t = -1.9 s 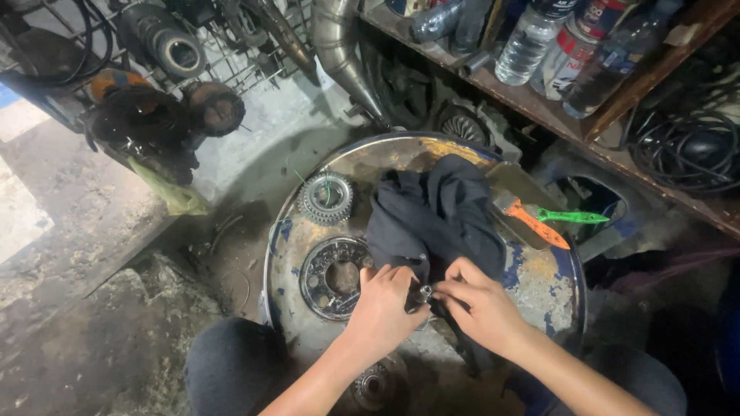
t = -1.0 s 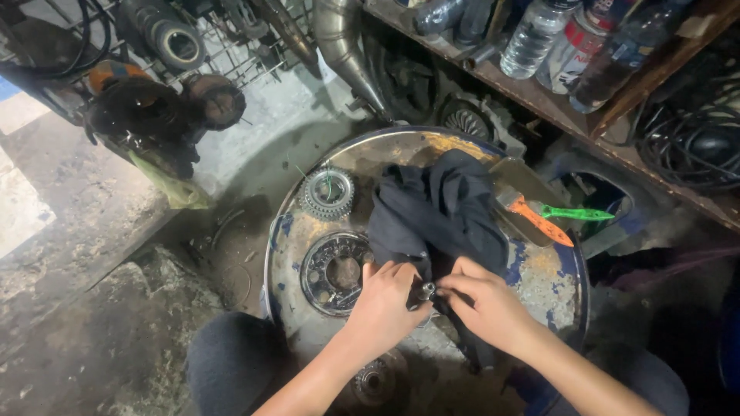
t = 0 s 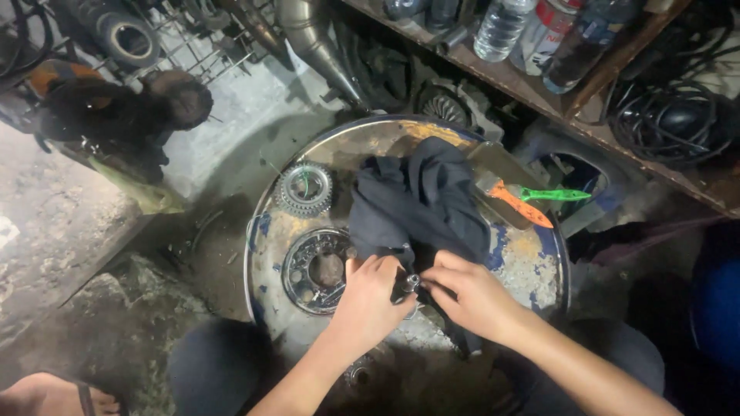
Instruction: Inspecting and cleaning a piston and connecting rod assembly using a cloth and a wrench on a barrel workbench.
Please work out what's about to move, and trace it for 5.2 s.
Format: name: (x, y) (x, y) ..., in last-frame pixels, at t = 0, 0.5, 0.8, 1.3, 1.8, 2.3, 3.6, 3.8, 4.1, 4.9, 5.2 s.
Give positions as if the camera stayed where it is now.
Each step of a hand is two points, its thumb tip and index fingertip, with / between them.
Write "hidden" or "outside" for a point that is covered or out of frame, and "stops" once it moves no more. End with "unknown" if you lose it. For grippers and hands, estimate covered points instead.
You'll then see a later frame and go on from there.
left hand: (412, 296)/(397, 281) (412, 296)/(398, 282) (413, 296)/(399, 282) (406, 294)/(391, 291) (403, 298)/(389, 292) (404, 299)/(391, 294) (408, 296)/(391, 289) (409, 296)/(392, 288) (409, 297)/(391, 290) (410, 296)/(395, 287) (414, 294)/(397, 282)

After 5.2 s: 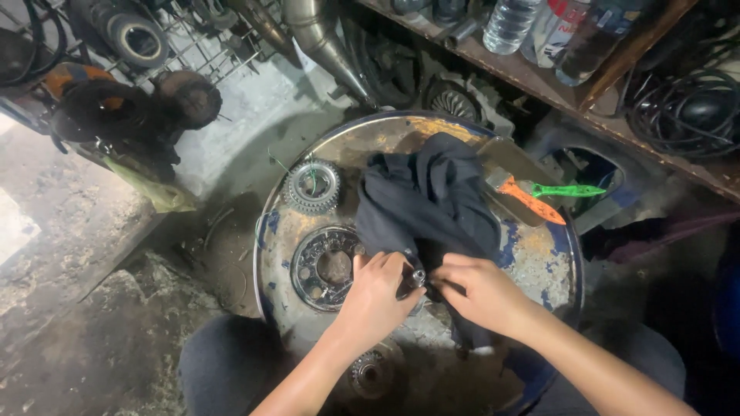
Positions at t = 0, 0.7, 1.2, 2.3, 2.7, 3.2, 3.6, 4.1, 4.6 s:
right hand: (439, 285)/(430, 284) (450, 290)/(439, 290) (449, 288)/(442, 294) (452, 285)/(453, 280) (449, 279)/(437, 259) (449, 271)/(451, 272) (446, 273)/(453, 272) (441, 292)/(446, 293) (446, 289)/(445, 286)

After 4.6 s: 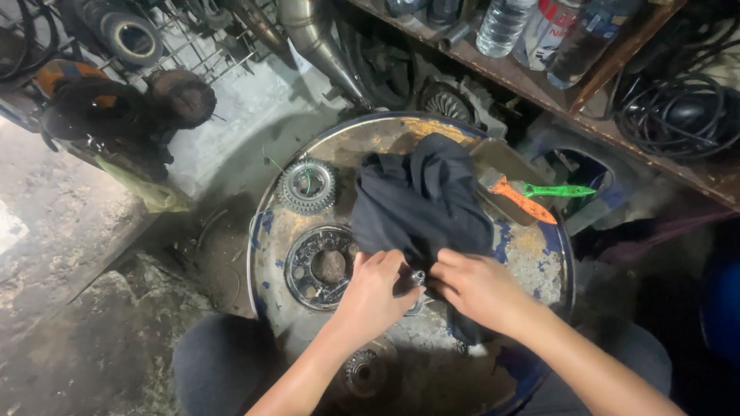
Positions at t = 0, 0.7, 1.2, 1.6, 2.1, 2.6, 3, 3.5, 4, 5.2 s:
metal connecting rod assembly: (413, 283) (408, 278) (403, 274) (404, 277) (405, 282) (404, 279) (403, 279) (401, 277) (400, 273) (402, 280)
left hand: (419, 291)/(401, 282) (417, 288)/(392, 283) (413, 283)/(388, 280) (412, 286)/(398, 268) (413, 290)/(399, 278) (412, 288)/(394, 280) (412, 289)/(394, 279) (408, 285)/(396, 272) (408, 284)/(394, 268) (411, 289)/(399, 274)
right hand: (438, 287)/(437, 284) (443, 283)/(436, 269) (435, 285)/(428, 266) (439, 280)/(432, 267) (434, 294)/(432, 282) (441, 283)/(435, 268) (438, 289)/(432, 278) (444, 280)/(438, 267) (438, 289)/(434, 281) (443, 284)/(438, 268)

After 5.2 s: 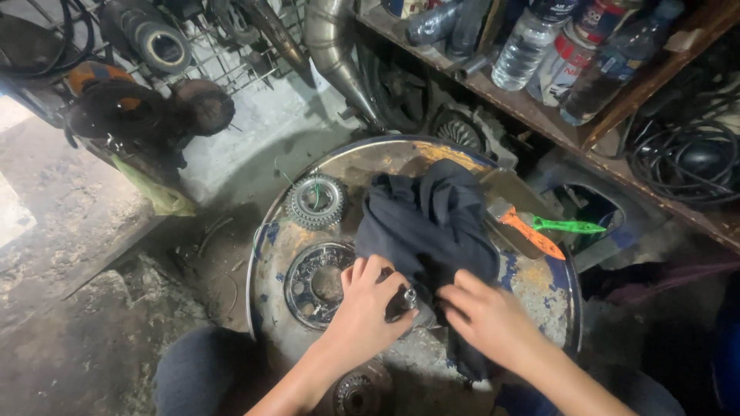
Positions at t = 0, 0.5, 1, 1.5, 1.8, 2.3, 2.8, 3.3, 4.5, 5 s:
right hand: (446, 310)/(442, 294) (439, 323)/(433, 313) (447, 309)/(442, 295) (446, 314)/(442, 302) (447, 309)/(443, 299) (443, 321)/(438, 315) (448, 309)/(441, 298) (441, 319)/(435, 308) (445, 315)/(442, 307) (444, 314)/(444, 307)

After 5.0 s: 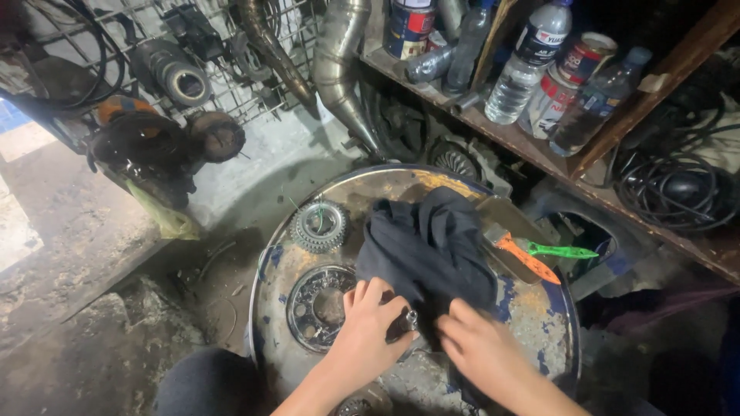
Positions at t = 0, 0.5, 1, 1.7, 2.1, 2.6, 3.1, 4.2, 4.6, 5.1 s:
right hand: (443, 337)/(443, 330) (442, 342)/(439, 332) (442, 333)/(442, 325) (441, 330)/(439, 321) (442, 335)/(443, 329) (443, 343)/(438, 339) (450, 342)/(447, 334) (443, 345)/(446, 348) (440, 345)/(447, 348) (446, 331)/(445, 323)

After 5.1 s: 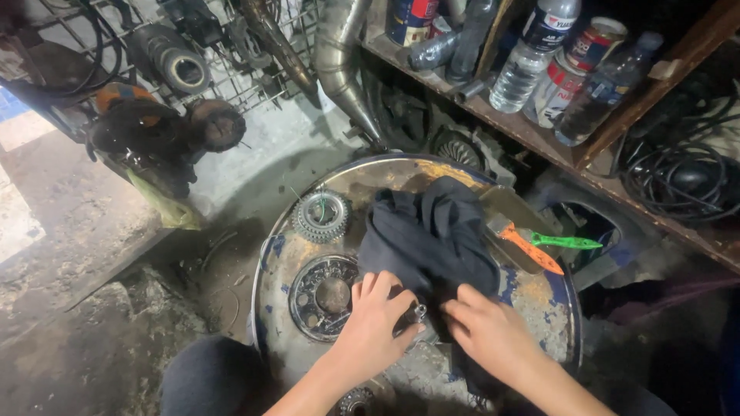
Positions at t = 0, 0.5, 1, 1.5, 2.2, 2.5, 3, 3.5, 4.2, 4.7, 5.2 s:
right hand: (448, 321)/(447, 312) (450, 331)/(450, 322) (446, 333)/(444, 329) (450, 325)/(450, 318) (443, 334)/(438, 328) (453, 331)/(446, 317) (453, 328)/(450, 320) (453, 336)/(444, 319) (443, 339)/(445, 334) (452, 324)/(453, 317) (448, 337)/(444, 336)

